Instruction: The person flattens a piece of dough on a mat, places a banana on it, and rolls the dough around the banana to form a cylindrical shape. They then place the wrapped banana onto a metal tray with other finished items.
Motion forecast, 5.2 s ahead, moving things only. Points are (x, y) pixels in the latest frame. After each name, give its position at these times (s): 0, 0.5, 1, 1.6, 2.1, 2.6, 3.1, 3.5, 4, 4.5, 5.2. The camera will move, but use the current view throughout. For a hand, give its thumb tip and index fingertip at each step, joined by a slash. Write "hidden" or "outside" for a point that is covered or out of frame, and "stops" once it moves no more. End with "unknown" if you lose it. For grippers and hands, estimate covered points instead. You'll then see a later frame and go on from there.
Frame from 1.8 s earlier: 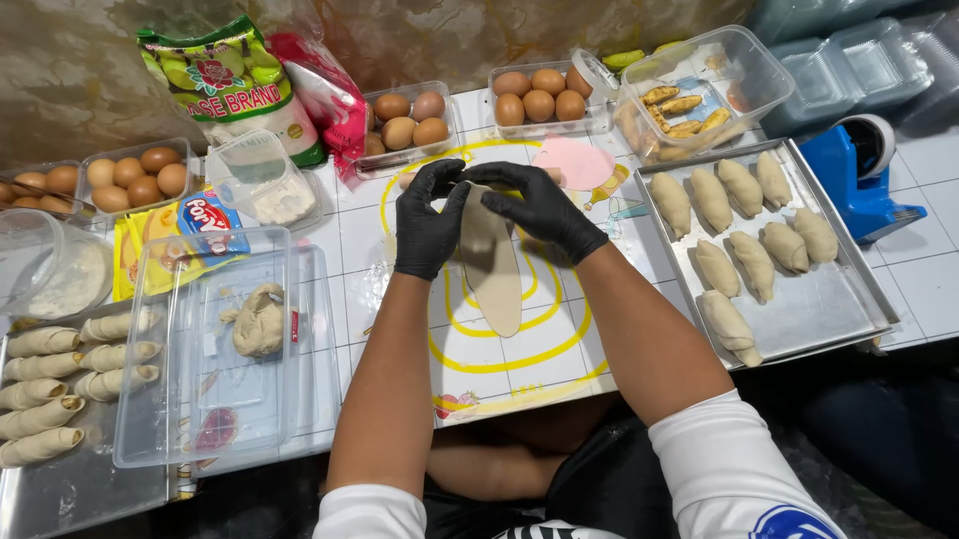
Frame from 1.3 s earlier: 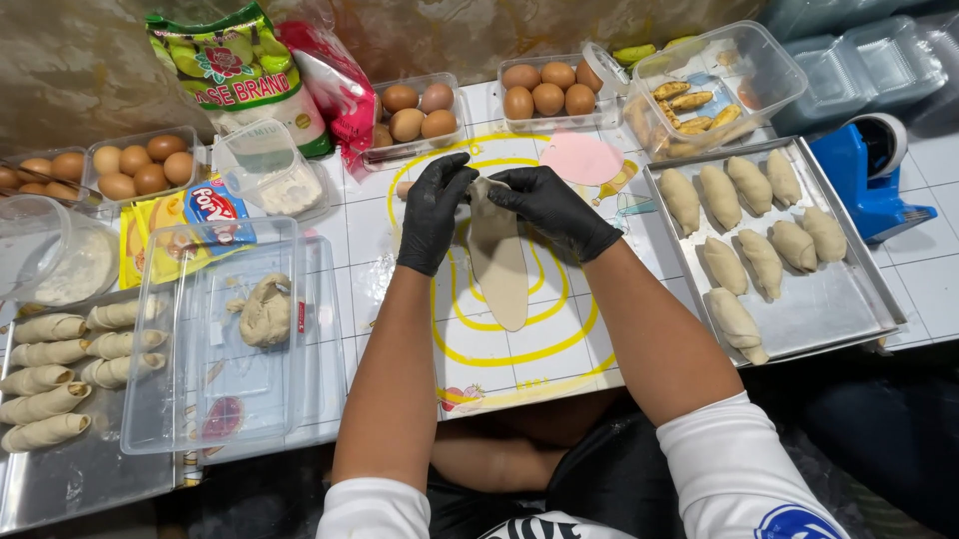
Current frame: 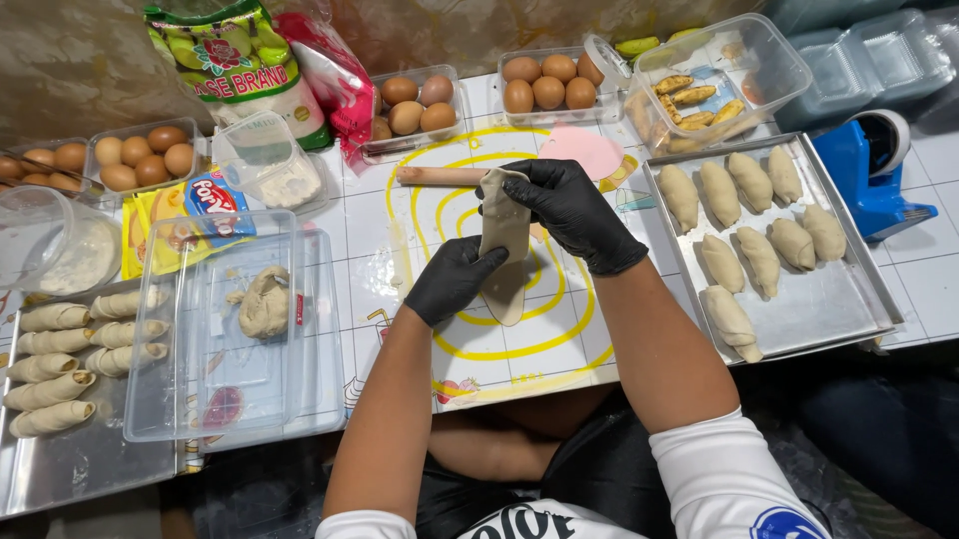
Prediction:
flattened dough strip: (505, 240) (510, 233) (508, 234) (509, 242) (514, 255) (519, 257) (506, 271) (489, 295) (498, 291) (498, 288) (519, 275)
left hand: (508, 253)/(509, 258) (513, 261)/(515, 273) (520, 270)/(507, 296) (511, 286)/(505, 304) (498, 305)/(510, 308) (521, 288)/(535, 272) (522, 333)/(524, 326) (501, 330)/(508, 325) (468, 321)/(504, 326) (462, 332)/(512, 342) (609, 92)/(608, 104)
right hand: (495, 179)/(488, 175) (496, 178)/(488, 170) (492, 184)/(482, 177) (496, 188)/(484, 183) (504, 196)/(494, 191) (514, 176)/(501, 165) (497, 173)/(491, 161) (499, 226)/(486, 189) (510, 378)/(480, 336) (515, 344)/(495, 339) (524, 315)/(510, 309)

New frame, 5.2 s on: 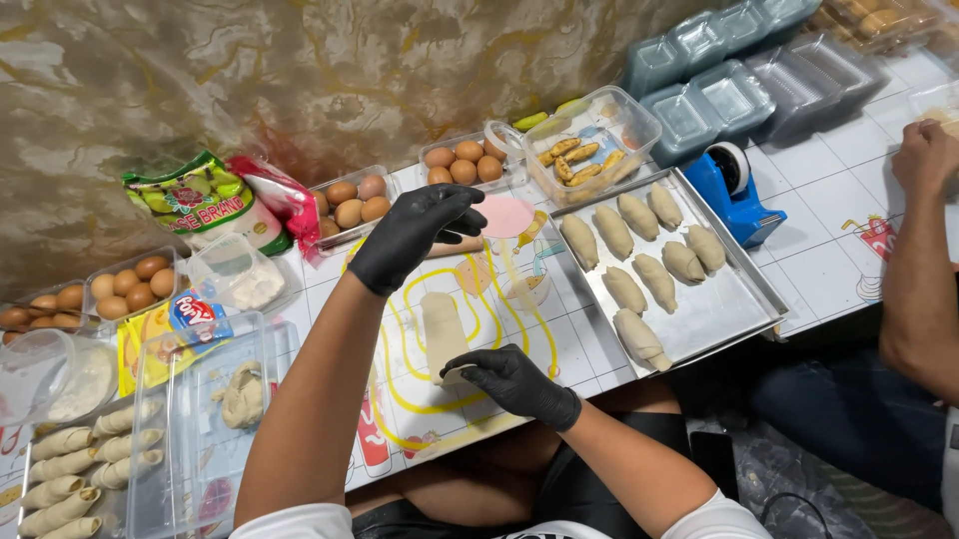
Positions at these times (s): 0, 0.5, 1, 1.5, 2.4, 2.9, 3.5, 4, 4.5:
flattened dough strip: (445, 335) (446, 333) (446, 357) (444, 370) (446, 371) (444, 376) (441, 369) (439, 373) (436, 386)
peeled banana piece: hidden hidden hidden hidden hidden (581, 150) (454, 424) (443, 438) (434, 446)
left hand: (468, 195)/(480, 197) (475, 205)/(489, 206) (438, 425)/(456, 421) (450, 402)/(475, 390) (446, 405)/(480, 392) (444, 409)/(482, 396) (436, 411)/(469, 400) (435, 415)/(451, 409) (427, 422)/(449, 417)
right hand: (455, 368)/(443, 365) (458, 368)/(448, 363) (472, 414)/(455, 404) (490, 406)/(472, 384) (596, 178)/(604, 165) (581, 154)/(595, 138) (454, 437)/(446, 409) (469, 451)/(442, 421) (460, 455)/(441, 434)

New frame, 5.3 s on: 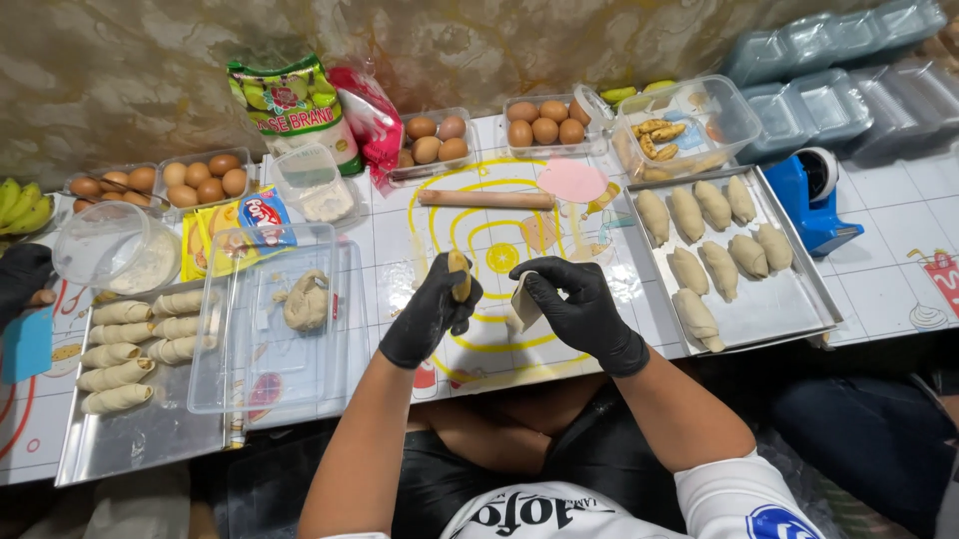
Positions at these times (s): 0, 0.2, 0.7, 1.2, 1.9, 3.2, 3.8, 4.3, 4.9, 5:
flattened dough strip: (526, 304) (525, 278) (496, 235) (497, 236) (492, 231) (485, 234) (498, 239) (493, 226) (496, 236) (495, 236)
peeled banana piece: (458, 274) (474, 207) (479, 207) hidden hidden hidden hidden hidden hidden hidden
left hand: (465, 270)/(469, 265) (474, 202)/(485, 202) (501, 205)/(499, 198) (481, 205)/(489, 216) (473, 204)/(480, 219) (458, 189)/(479, 232) (486, 216)/(484, 202) (478, 196)/(491, 191) (480, 201)/(482, 195) (478, 201)/(481, 198)
right hand: (528, 273)/(517, 273) (513, 221)/(501, 222) (493, 188)/(492, 183) (492, 205)/(486, 186) (487, 216)/(489, 185) (482, 235)/(477, 205) (487, 216)/(488, 187) stops

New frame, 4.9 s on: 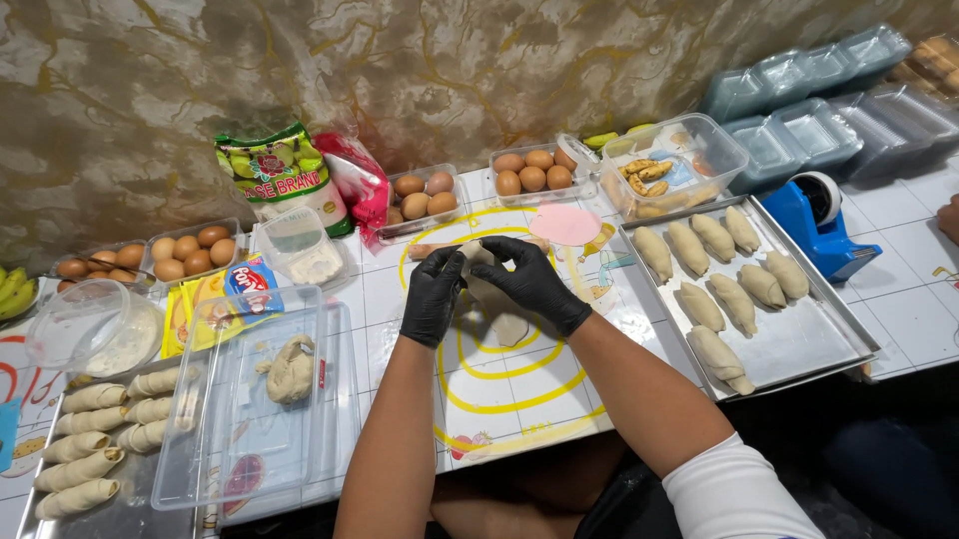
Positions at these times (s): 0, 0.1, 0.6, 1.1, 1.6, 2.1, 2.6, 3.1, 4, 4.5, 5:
right hand: (466, 271)/(471, 245) (470, 268)/(476, 244) (469, 262)/(475, 247) (469, 261)/(482, 243) (478, 252)/(483, 238) (479, 251)/(479, 239) (473, 263)/(479, 236) stops

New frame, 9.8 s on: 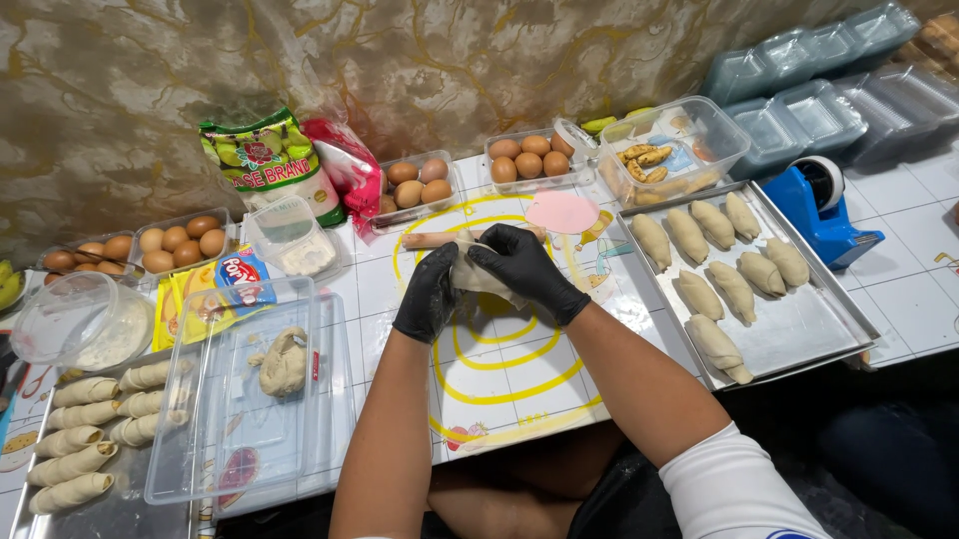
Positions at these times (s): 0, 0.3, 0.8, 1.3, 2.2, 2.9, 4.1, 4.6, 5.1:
left hand: (449, 244)/(459, 241) (465, 240)/(472, 231) (469, 247)/(470, 231) (453, 245)/(459, 238) (463, 243)/(470, 238) (467, 248)/(467, 230) (467, 240)/(469, 227) (462, 251)/(463, 237) (460, 243)/(460, 226)

